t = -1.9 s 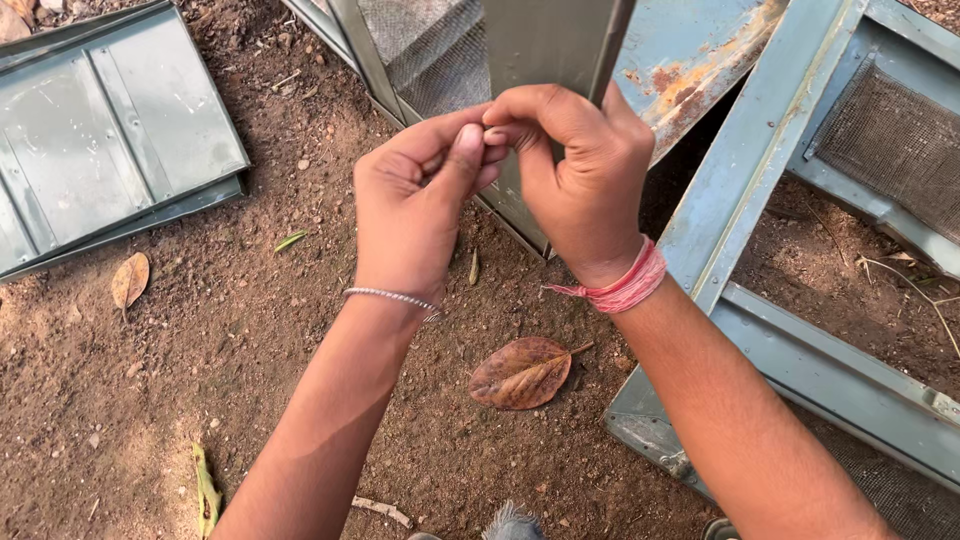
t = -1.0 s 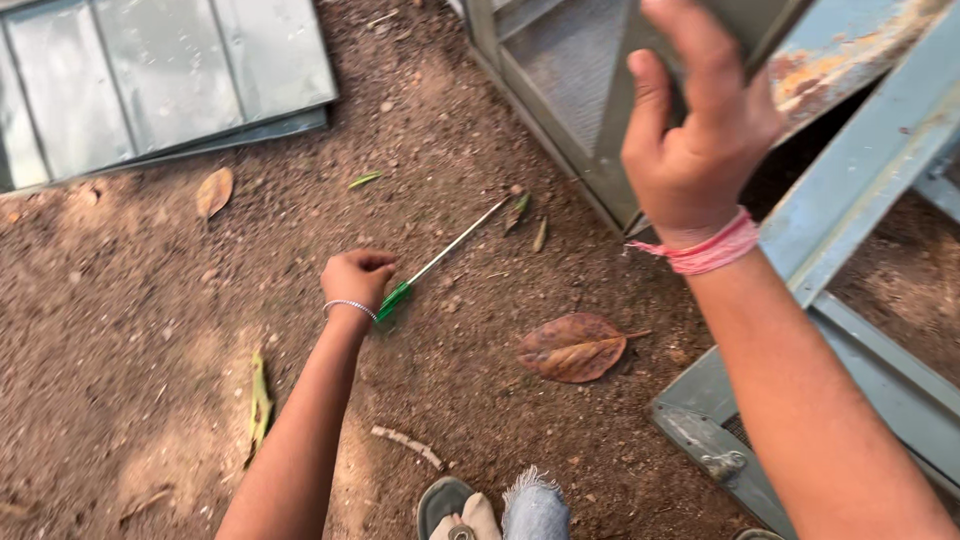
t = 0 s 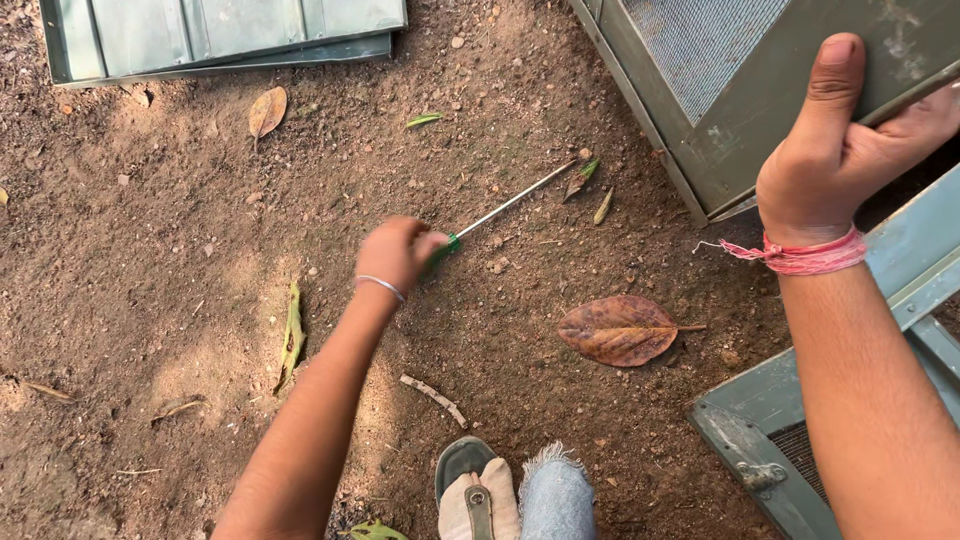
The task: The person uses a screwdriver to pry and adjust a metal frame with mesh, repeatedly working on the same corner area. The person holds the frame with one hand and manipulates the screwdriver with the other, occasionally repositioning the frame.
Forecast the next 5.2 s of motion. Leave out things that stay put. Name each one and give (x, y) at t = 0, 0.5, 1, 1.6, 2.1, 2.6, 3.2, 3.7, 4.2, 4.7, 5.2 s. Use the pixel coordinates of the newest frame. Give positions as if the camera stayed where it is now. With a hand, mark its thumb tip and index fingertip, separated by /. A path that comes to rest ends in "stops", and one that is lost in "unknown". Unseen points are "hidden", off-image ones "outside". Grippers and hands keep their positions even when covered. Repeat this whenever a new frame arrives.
green-handled screwdriver: (487, 218) (487, 214) (522, 215) (522, 209) (518, 199) (516, 197) (516, 194) (514, 189) (514, 199) (514, 212) (516, 202)
olive-green metal frame with mesh: (742, 83) (766, 58) (759, 62) (769, 70) (770, 69) (773, 63) (780, 57) stops
left hand: (443, 242)/(423, 233) (461, 250)/(447, 232) (505, 234)/(485, 223) (500, 231)/(485, 217) (485, 223)/(483, 206) (483, 217)/(479, 208) (474, 210)/(478, 203) (480, 203)/(478, 199) (486, 221)/(459, 205) (499, 238)/(463, 229) (490, 230)/(455, 232)
right hand: (840, 39)/(844, 56) (740, 142)/(730, 116) (713, 144)/(697, 114) (712, 141)/(702, 157) (704, 150)/(698, 136) (716, 141)/(703, 148) (718, 140)/(704, 161) (712, 147)/(698, 152) (710, 141)/(699, 163) stops

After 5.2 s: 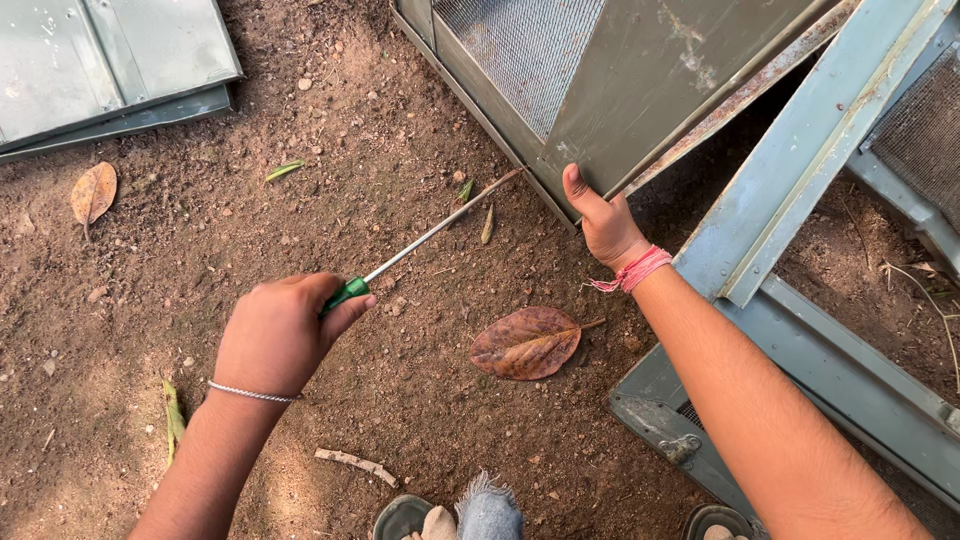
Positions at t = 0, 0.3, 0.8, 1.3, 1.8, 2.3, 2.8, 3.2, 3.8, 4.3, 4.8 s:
green-handled screwdriver: (401, 256) (406, 266) (402, 252) (399, 252) (407, 262) (410, 265) (410, 265) (416, 271) (408, 270) (414, 277) (426, 288)
left hand: (372, 302)/(335, 310) (382, 313)/(344, 325) (374, 294)/(340, 279) (360, 297)/(331, 285) (375, 313)/(340, 297) (385, 322)/(351, 293) (411, 329)/(348, 290) (386, 312)/(375, 331) (381, 314)/(361, 312) (393, 322)/(369, 324) (408, 334)/(389, 340)
right hand: (570, 168)/(568, 191) (573, 167)/(560, 177) (571, 164)/(572, 189) (574, 165)/(562, 178) (572, 163)/(564, 178) (574, 165)/(565, 177) (573, 169)/(562, 179) (576, 164)/(563, 168) stops

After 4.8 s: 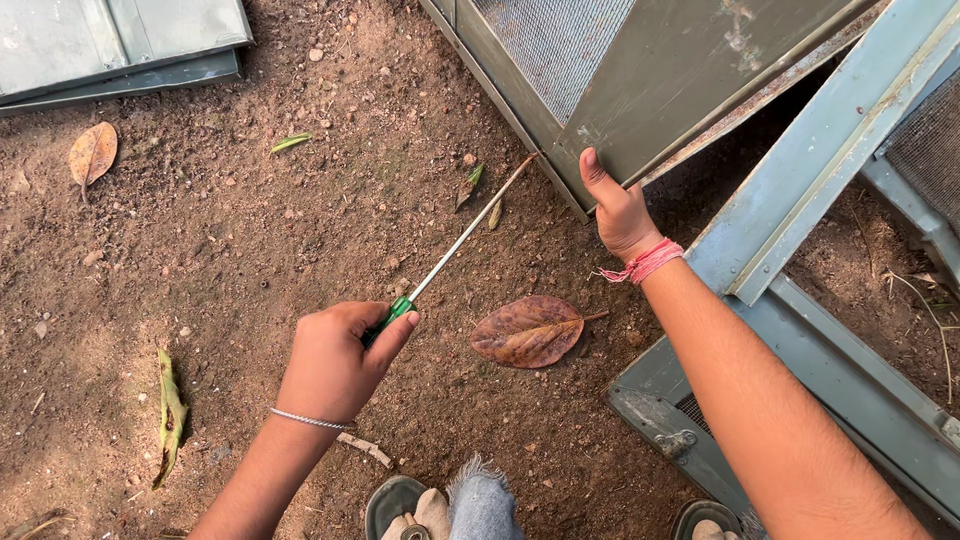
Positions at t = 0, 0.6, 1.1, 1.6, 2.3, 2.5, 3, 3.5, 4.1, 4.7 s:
green-handled screwdriver: (434, 273) (413, 239) (412, 244) (410, 242) (413, 246) (407, 239) (412, 244) (415, 252) (409, 245) (422, 252)
left hand: (414, 319)/(394, 324) (386, 286)/(355, 262) (390, 291)/(353, 287) (372, 268)/(362, 280) (389, 295)/(351, 283) (372, 280)/(338, 280) (382, 293)/(346, 277) (391, 290)/(359, 279) (384, 292)/(349, 288) (387, 297)/(365, 312)

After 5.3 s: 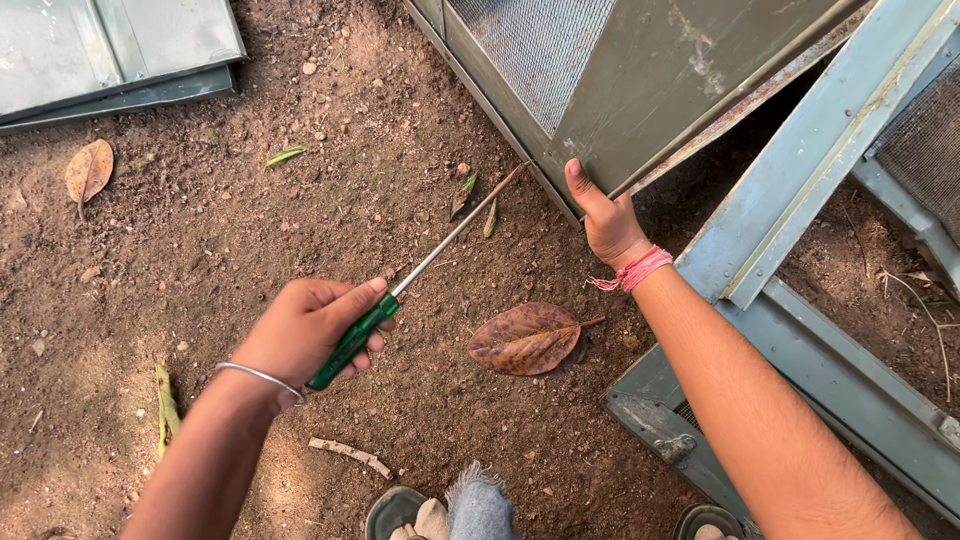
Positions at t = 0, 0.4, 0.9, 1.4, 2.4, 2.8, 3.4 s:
left hand: (384, 283)/(392, 323) (393, 317)/(383, 309) (382, 314)/(342, 298) (390, 305)/(360, 320) (394, 319)/(349, 292) (369, 302)/(350, 335) (362, 288)/(358, 310)

